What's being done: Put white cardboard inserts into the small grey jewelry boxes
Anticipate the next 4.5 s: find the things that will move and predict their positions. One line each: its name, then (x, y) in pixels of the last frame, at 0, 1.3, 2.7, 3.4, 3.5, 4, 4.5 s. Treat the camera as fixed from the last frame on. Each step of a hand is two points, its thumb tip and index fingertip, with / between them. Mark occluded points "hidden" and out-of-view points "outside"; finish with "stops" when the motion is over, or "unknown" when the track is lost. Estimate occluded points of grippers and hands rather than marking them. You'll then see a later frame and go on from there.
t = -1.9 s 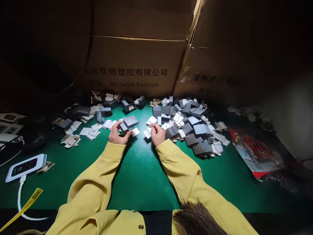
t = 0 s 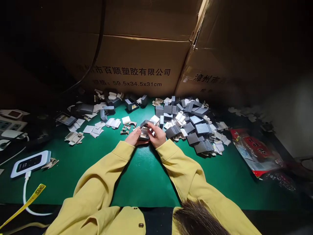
small grey jewelry box: (145, 131) (145, 130) (130, 122) (141, 128) stops
white cardboard insert: (145, 132) hidden (130, 124) (140, 129) stops
left hand: (143, 128)/(146, 127) (142, 127)/(144, 126) (124, 123)/(135, 122) (135, 126)/(143, 129) stops
right hand: (149, 130)/(146, 124) (145, 131)/(143, 128) (146, 128)/(143, 123) (147, 122)/(145, 123) (147, 123)/(145, 123) (147, 124)/(145, 125) (144, 126)/(143, 123)

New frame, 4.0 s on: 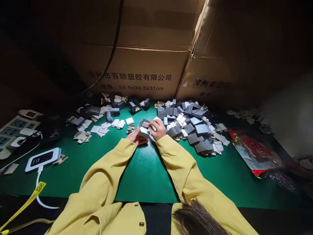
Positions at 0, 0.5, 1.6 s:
small grey jewelry box: (144, 129) (144, 130) (100, 121)
left hand: (139, 127)/(145, 129) (139, 127)/(145, 130) (94, 123)/(102, 126)
right hand: (149, 124)/(147, 125) (147, 126)/(146, 124) (119, 128)/(121, 124)

